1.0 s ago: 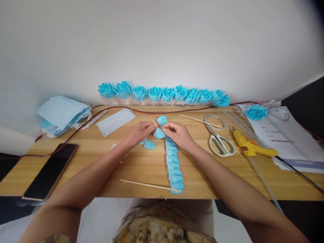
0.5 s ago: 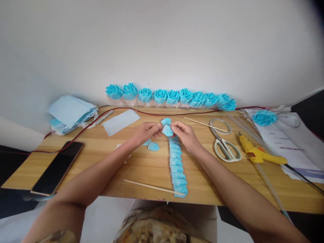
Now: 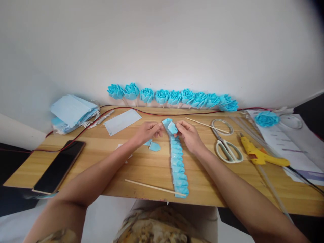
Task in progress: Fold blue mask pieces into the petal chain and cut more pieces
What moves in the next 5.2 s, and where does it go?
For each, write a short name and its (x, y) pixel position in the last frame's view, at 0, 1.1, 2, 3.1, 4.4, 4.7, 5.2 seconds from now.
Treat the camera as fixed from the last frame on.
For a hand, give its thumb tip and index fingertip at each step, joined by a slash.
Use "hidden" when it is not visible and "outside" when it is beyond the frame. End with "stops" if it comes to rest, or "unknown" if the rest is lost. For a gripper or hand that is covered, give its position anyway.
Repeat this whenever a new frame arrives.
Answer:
folded blue mask petal: (173, 128) (178, 125) (178, 125) (184, 132) hidden (183, 133) (183, 133)
blue mask rose on a wooden stick: (132, 90) (132, 90) (132, 90) (132, 90) (130, 90) (129, 84) (139, 86)
left hand: (163, 123)/(163, 132) (129, 102)/(127, 93) (142, 107)/(146, 99) (130, 111)/(135, 108) (124, 117)/(131, 116) (123, 117)/(129, 116) (121, 103)/(131, 100)
right hand: (175, 123)/(176, 130) (180, 120)/(180, 129) (180, 120)/(179, 128) (186, 127)/(184, 131) (134, 91)/(131, 82) (133, 84)/(130, 76) (143, 89)/(144, 55)

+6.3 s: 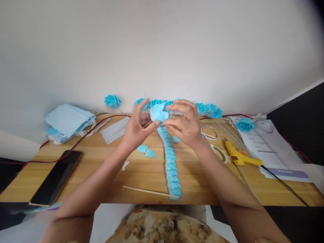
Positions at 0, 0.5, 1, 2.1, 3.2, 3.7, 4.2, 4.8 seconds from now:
blue mask rose on a wooden stick: (159, 113) (155, 111) (158, 113) (159, 113) (158, 114) (177, 114) (174, 119) (170, 111)
left hand: (161, 120)/(150, 100) (154, 116)/(148, 101) (155, 120)/(151, 102) (158, 121)/(152, 105) (157, 118)/(148, 100) (167, 123)/(158, 99) (166, 124)/(158, 100) (164, 117)/(154, 99)
right hand: (164, 123)/(159, 123) (165, 123)/(161, 127) (164, 123)/(163, 125) (163, 122)/(166, 105) (172, 114)/(175, 95) (164, 136)/(175, 91) (159, 126)/(162, 112) (168, 120)/(164, 104)

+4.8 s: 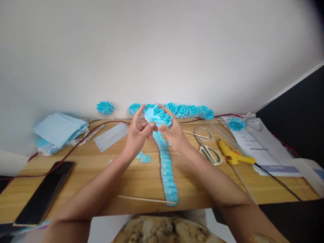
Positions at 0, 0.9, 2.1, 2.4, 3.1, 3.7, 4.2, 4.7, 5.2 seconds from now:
blue mask rose on a wooden stick: (158, 116) (156, 114) (155, 115) (113, 94) (117, 100) (120, 103) (121, 106) stops
left hand: (156, 122)/(145, 105) (151, 124)/(144, 103) (145, 119)/(146, 125) (114, 106)/(118, 107) (118, 111)/(122, 110) (120, 113)/(123, 113) (119, 115)/(122, 116) stops
right hand: (158, 125)/(154, 109) (160, 121)/(163, 120) (158, 133)/(175, 91) (177, 129)/(183, 104) (177, 135)/(175, 124) (174, 137)/(172, 126) (173, 138)/(171, 127) (165, 132)/(161, 124) (124, 99)/(120, 96)

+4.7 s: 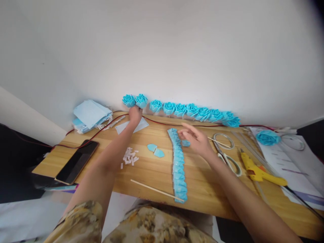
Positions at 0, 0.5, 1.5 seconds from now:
right hand: (184, 131)/(180, 122) (147, 95)/(143, 91) (146, 97)/(141, 96)

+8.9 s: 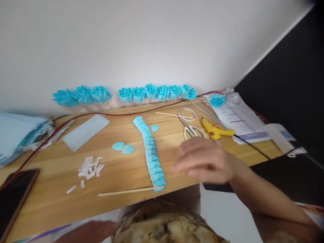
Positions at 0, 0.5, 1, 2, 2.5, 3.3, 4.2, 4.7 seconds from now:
folded blue mask petal: (155, 128) (155, 128) (155, 128) (149, 128) (125, 113) (125, 116) (128, 116) (128, 117)
right hand: (184, 169)/(169, 170) (156, 115)/(150, 110) (156, 120)/(153, 121) (153, 122)/(152, 124) (148, 115)/(145, 115) (135, 121)/(136, 120) (133, 119)/(131, 112) (134, 118)/(131, 114)

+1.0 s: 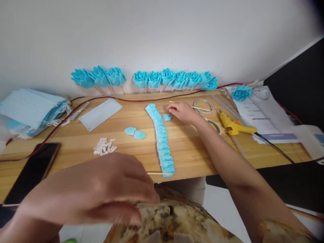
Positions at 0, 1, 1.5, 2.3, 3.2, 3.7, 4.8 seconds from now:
folded blue mask petal: (167, 117) (165, 116) (141, 98) (140, 101) (143, 102) stops
right hand: (169, 110)/(166, 111) (168, 111)/(166, 112) (162, 104)/(158, 103) (150, 107)/(150, 107) (148, 105)/(145, 99) (148, 105)/(146, 100) (149, 104)/(149, 105)

